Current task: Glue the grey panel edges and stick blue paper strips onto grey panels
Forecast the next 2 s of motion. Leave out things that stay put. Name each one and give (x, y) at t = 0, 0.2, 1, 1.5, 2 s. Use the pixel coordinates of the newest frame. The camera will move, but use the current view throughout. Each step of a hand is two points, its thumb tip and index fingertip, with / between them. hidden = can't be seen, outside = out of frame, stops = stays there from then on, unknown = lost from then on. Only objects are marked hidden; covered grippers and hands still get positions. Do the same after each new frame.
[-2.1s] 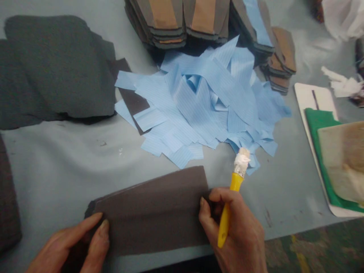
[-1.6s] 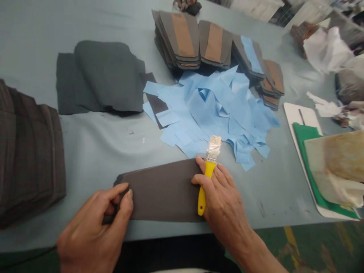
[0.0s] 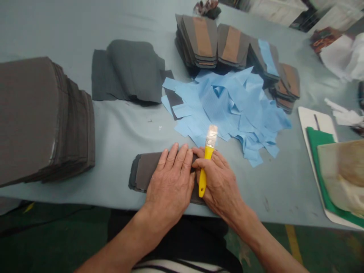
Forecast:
yellow-handled glue brush: (207, 160) (207, 160) (205, 161) (195, 160) (184, 161)
left hand: (194, 171)/(192, 151) (193, 171)/(192, 151) (178, 170)/(174, 147) (170, 171)/(166, 147) (166, 171)/(163, 148)
right hand: (199, 170)/(190, 167) (199, 171)/(190, 167) (194, 170)/(188, 168) (188, 169)/(178, 166) (180, 171)/(168, 169)

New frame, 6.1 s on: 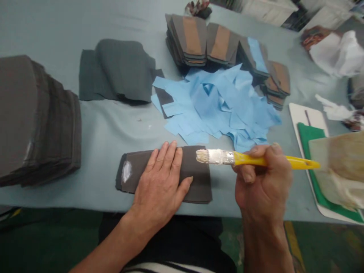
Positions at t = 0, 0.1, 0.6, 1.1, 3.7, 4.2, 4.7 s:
yellow-handled glue brush: (256, 160) (271, 167) (252, 172) (257, 175) (208, 72) (294, 47) (244, 128)
tapered grey fabric panel: (167, 174) (167, 173) (168, 171) (168, 172) hidden (163, 174) (160, 177)
light blue paper strip: hidden hidden hidden hidden (214, 84) (238, 90) (196, 161)
right hand: (268, 143)/(249, 158) (277, 151)/(257, 164) (251, 157)/(233, 171) (260, 160)/(239, 174) (200, 78)/(198, 77) (252, 66)/(266, 68) (205, 140)/(227, 146)

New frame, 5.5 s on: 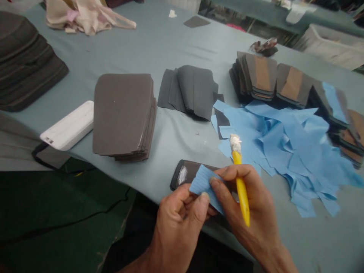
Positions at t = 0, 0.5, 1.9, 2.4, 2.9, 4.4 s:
yellow-handled glue brush: (240, 179) (217, 172) (209, 167) (209, 166) (207, 168) (326, 213)
tapered grey fabric panel: (213, 193) (213, 193) (213, 193) (218, 191) (221, 187) (224, 193)
light blue paper strip: (219, 196) (206, 190) (202, 184) (203, 183) (206, 185) (218, 188)
left hand: (209, 195)/(216, 199) (193, 221)/(197, 206) (188, 213)/(196, 204) (183, 179)/(188, 169) (184, 179)/(187, 167) (187, 178)/(187, 165)
right hand: (215, 178)/(222, 182) (198, 178)/(206, 178) (197, 176)/(197, 175) (196, 175)/(196, 174) (200, 177)/(197, 172) (280, 203)/(293, 207)

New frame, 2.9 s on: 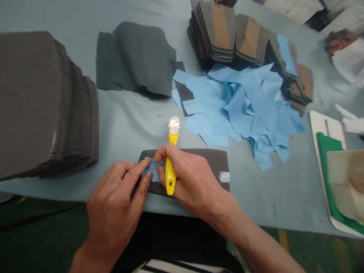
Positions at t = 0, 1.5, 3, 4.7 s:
yellow-handled glue brush: (171, 155) (279, 167) (242, 163) (225, 192)
tapered grey fabric panel: (187, 173) (195, 176) (192, 187) (203, 230)
light blue paper strip: (173, 174) (199, 173) (190, 181) (211, 236)
left hand: (148, 175)/(150, 160) (152, 173)/(150, 157) (146, 168)/(146, 148) (190, 218)/(177, 202)
right hand: (165, 168)/(160, 163) (244, 169)/(255, 169) (221, 168)/(219, 171) (215, 196)/(215, 208)

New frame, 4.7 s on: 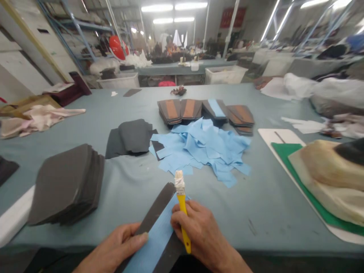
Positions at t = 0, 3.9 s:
yellow-handled glue brush: (183, 212) (144, 143)
tapered grey fabric panel: (155, 240) (183, 112)
light blue paper strip: (156, 240) (184, 110)
right hand: (176, 217)/(174, 227) (140, 156)/(141, 152)

